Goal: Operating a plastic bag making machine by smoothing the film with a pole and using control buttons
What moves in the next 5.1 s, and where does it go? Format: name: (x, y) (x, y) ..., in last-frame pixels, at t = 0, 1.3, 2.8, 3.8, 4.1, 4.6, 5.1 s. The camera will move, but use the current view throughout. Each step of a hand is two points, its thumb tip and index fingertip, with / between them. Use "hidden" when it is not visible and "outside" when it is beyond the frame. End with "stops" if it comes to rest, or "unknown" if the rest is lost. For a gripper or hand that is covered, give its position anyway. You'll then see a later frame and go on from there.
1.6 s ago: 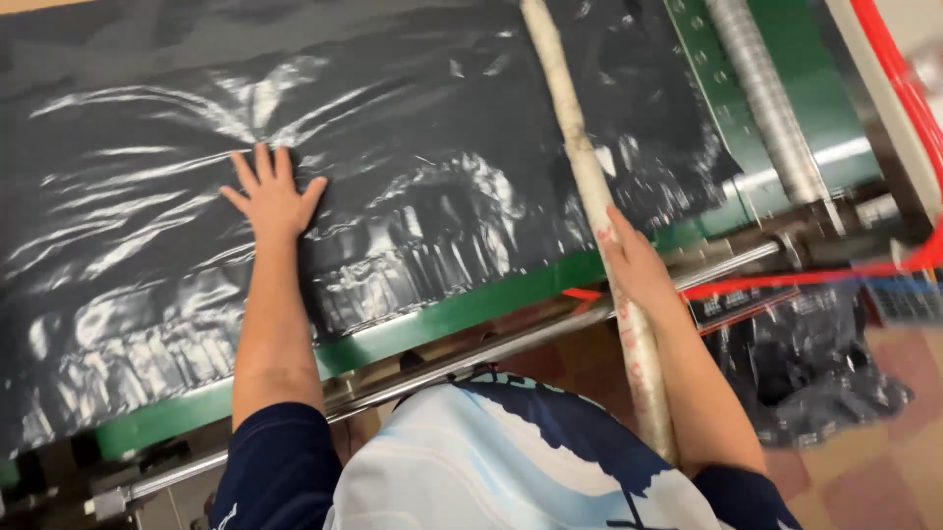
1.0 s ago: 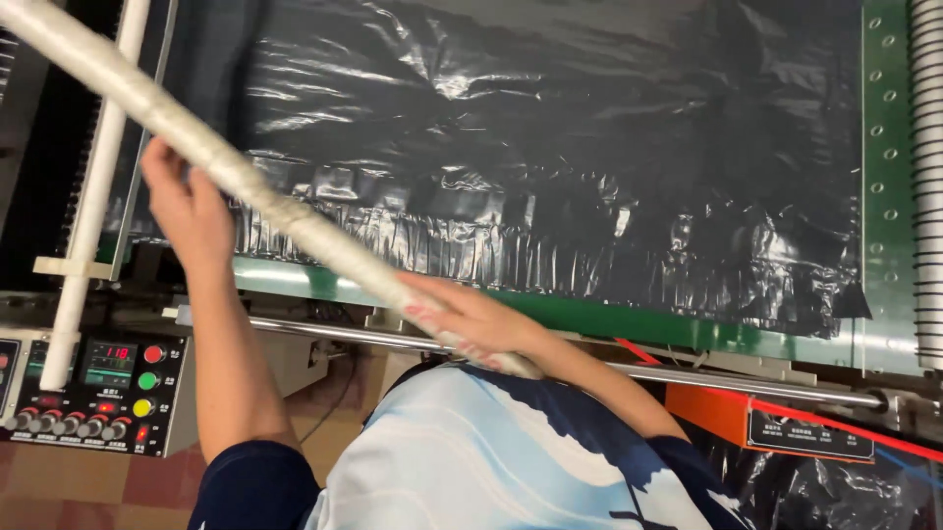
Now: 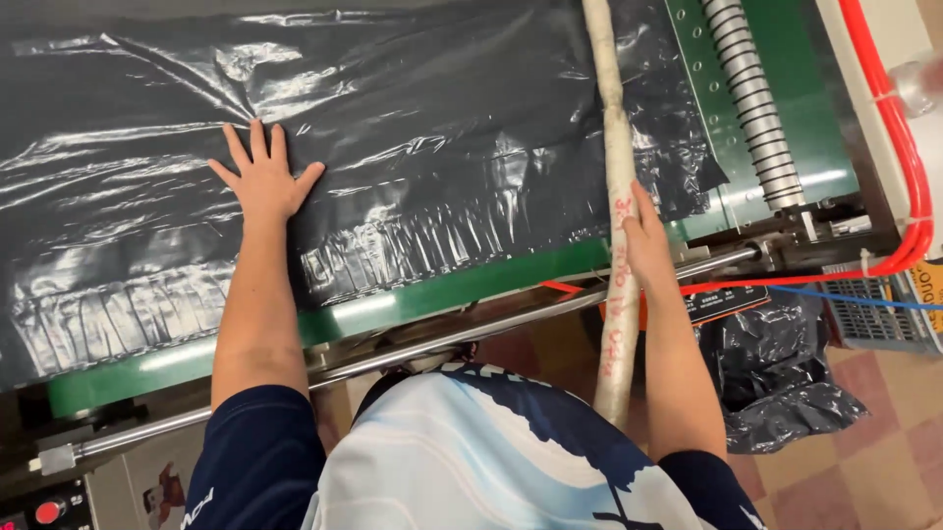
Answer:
long white wrapped pole: (619, 162) (182, 360) outside (586, 169) (540, 189) (513, 98) (372, 90)
left hand: (320, 162)/(277, 129) (110, 390)/(74, 372) outside (331, 401)/(327, 402) (371, 279)/(357, 262) (337, 244)/(312, 203) (217, 172)/(213, 161)
right hand: (628, 225)/(634, 180) (413, 366)/(378, 323) (174, 524)/outside (585, 217)/(594, 181) (559, 228)/(554, 189) (542, 163)/(539, 135) (442, 195)/(434, 149)

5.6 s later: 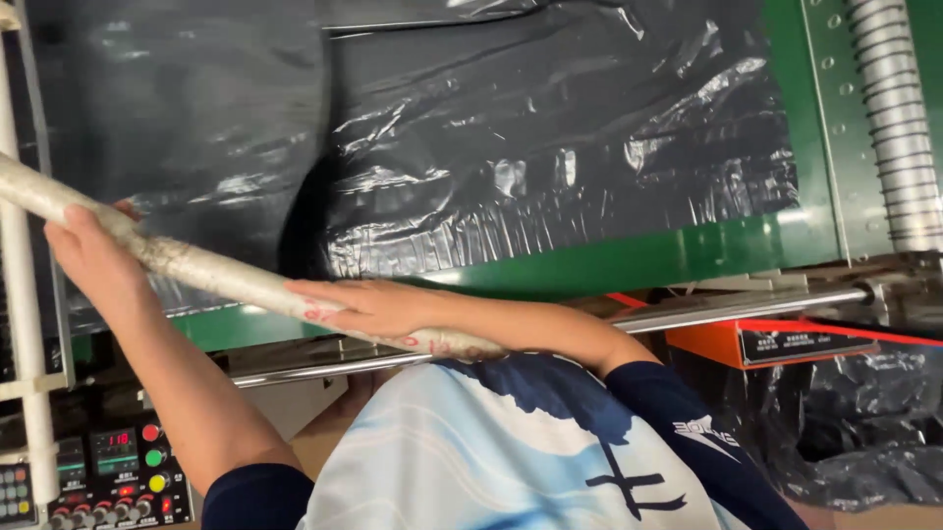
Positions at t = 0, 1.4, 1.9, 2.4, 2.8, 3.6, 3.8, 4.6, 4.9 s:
long white wrapped pole: (214, 272) (190, 270) (514, 290) (721, 130) (549, 109) (490, 149) (697, 148) (304, 188) (193, 296)
black plastic bag sheet: hidden hidden (295, 134) (388, 130) (381, 135) hidden hidden hidden hidden
black plastic bag sheet: hidden hidden hidden hidden hidden (329, 137) (402, 137) (384, 156) (384, 156)
left hand: (77, 207)/(93, 202) (65, 218)/(48, 200) (221, 159)/(200, 139) (354, 149)/(320, 118) (284, 145)/(247, 114) (246, 143)/(224, 125) (324, 144)/(292, 115) (151, 215)/(122, 184) (79, 250)/(62, 229)
right hand: (321, 310)/(291, 280) (324, 323)/(295, 276) (477, 209)/(478, 198) (704, 177)/(729, 133) (562, 170)/(568, 116) (526, 222)/(532, 182) (691, 194)/(707, 155) (396, 273)/(384, 227) (316, 342)/(285, 307)

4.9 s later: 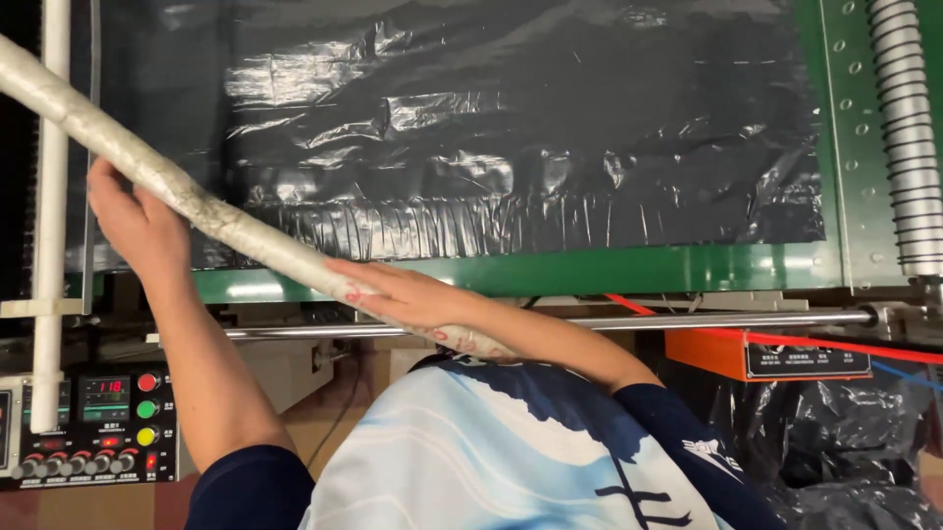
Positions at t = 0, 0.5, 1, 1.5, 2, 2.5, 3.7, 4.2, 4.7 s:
long white wrapped pole: (243, 233) (685, 222) (666, 145) (223, 221) (490, 145) (709, 191) (531, 154) (748, 183) (353, 160)
black plastic bag sheet: (162, 88) (419, 115) (442, 124) (442, 124) hidden hidden hidden hidden hidden
black plastic bag sheet: hidden hidden hidden hidden (351, 99) (436, 126) hidden hidden hidden
black plastic bag sheet: hidden hidden hidden hidden hidden hidden (356, 95) (444, 130) (432, 110)
left hand: (139, 170)/(123, 147) (340, 121)/(306, 91) (373, 127)/(340, 92) (113, 180)/(87, 135) (274, 99)/(257, 79) (418, 133)/(387, 94) (286, 102)/(260, 81) (408, 139)/(378, 100) (355, 189)/(325, 146)
right hand: (358, 294)/(329, 257) (683, 228)/(690, 207) (659, 230)/(677, 178) (345, 292)/(317, 252) (527, 232)/(530, 192) (697, 266)/(718, 223) (554, 230)/(562, 199) (731, 231)/(758, 196) (442, 270)/(430, 218)

